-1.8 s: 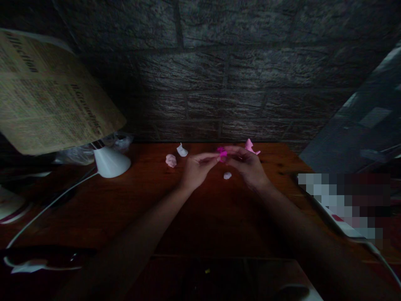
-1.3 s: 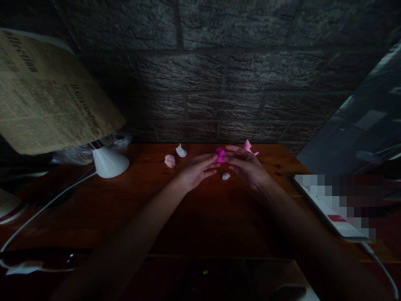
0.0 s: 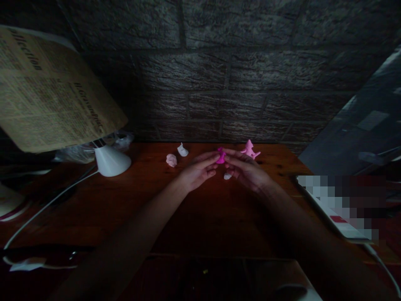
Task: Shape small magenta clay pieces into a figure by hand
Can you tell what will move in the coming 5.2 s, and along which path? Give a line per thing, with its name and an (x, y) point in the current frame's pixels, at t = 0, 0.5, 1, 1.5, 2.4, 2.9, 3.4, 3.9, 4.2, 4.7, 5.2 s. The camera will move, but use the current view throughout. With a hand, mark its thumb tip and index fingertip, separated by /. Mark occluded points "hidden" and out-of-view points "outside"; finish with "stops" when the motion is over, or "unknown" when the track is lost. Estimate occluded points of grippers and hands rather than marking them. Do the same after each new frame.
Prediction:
right hand: (224, 158)/(222, 151) (224, 159)/(222, 151) (223, 159)/(221, 155) (225, 157)/(222, 158) (225, 156)/(222, 156) (224, 156)/(223, 156) (227, 154)/(224, 153) (230, 152)/(229, 152) (231, 150)/(230, 152) (224, 158)/(222, 159) (221, 160)/(221, 160)

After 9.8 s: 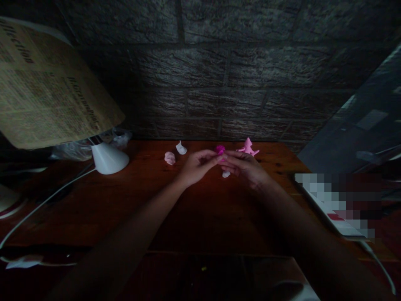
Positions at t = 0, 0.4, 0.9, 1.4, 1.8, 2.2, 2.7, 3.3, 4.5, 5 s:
left hand: (223, 158)/(223, 160) (221, 159)/(220, 159) (221, 156)/(222, 156) (219, 153)/(220, 154) (219, 153)/(219, 154) (217, 150)/(218, 155) (217, 153)/(217, 155) (220, 157)/(220, 156) (219, 153)/(220, 155) (220, 154)/(218, 159)

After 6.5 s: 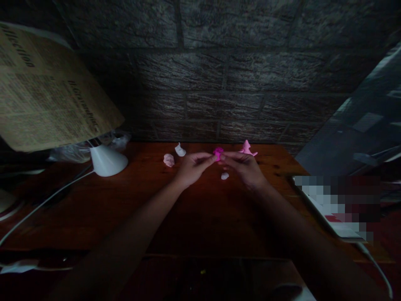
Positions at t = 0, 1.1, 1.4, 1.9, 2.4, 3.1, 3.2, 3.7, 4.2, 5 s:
left hand: (218, 158)/(219, 158) (219, 160)/(218, 159) (219, 161)/(218, 161) (223, 163)/(223, 162) (215, 151)/(205, 169) (201, 141)/(210, 163) (202, 142)/(213, 164) (195, 140)/(214, 157) (207, 143)/(218, 161) (196, 139)/(209, 158)
right hand: (219, 157)/(218, 154) (220, 158)/(217, 157) (220, 158)/(217, 160) (222, 154)/(219, 158) (220, 156)/(217, 162) (222, 155)/(217, 157) (220, 158)/(216, 158) (221, 158)/(217, 152) (220, 158)/(216, 151) (224, 154)/(223, 146)

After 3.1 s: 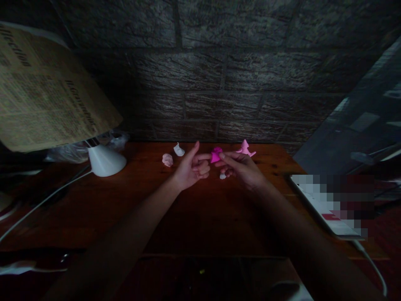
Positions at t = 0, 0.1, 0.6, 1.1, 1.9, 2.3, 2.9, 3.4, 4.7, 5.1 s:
left hand: (199, 140)/(209, 163) (201, 142)/(212, 164) (194, 140)/(213, 157) (205, 143)/(217, 161) (195, 139)/(208, 158) (201, 142)/(216, 160) (205, 143)/(216, 166) (193, 138)/(211, 162) (188, 142)/(215, 159) (190, 144)/(214, 161)
right hand: (220, 154)/(216, 157) (219, 158)/(214, 158) (219, 158)/(216, 152) (219, 157)/(215, 151) (223, 154)/(221, 146) (218, 159)/(216, 150) (219, 159)/(217, 158) stops

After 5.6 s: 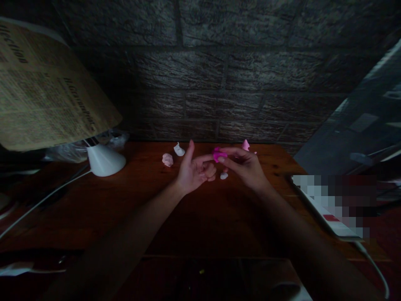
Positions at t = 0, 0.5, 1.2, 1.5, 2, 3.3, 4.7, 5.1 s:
left hand: (189, 140)/(221, 162) (200, 141)/(221, 160) (218, 156)/(220, 157) (218, 161)/(219, 158) (218, 161)/(220, 160) (219, 160)/(220, 159) (221, 165)/(222, 158) (218, 164)/(219, 159)
right hand: (217, 161)/(216, 153) (217, 159)/(215, 154) (221, 153)/(218, 153) (224, 150)/(219, 154) (224, 152)/(220, 151) stops

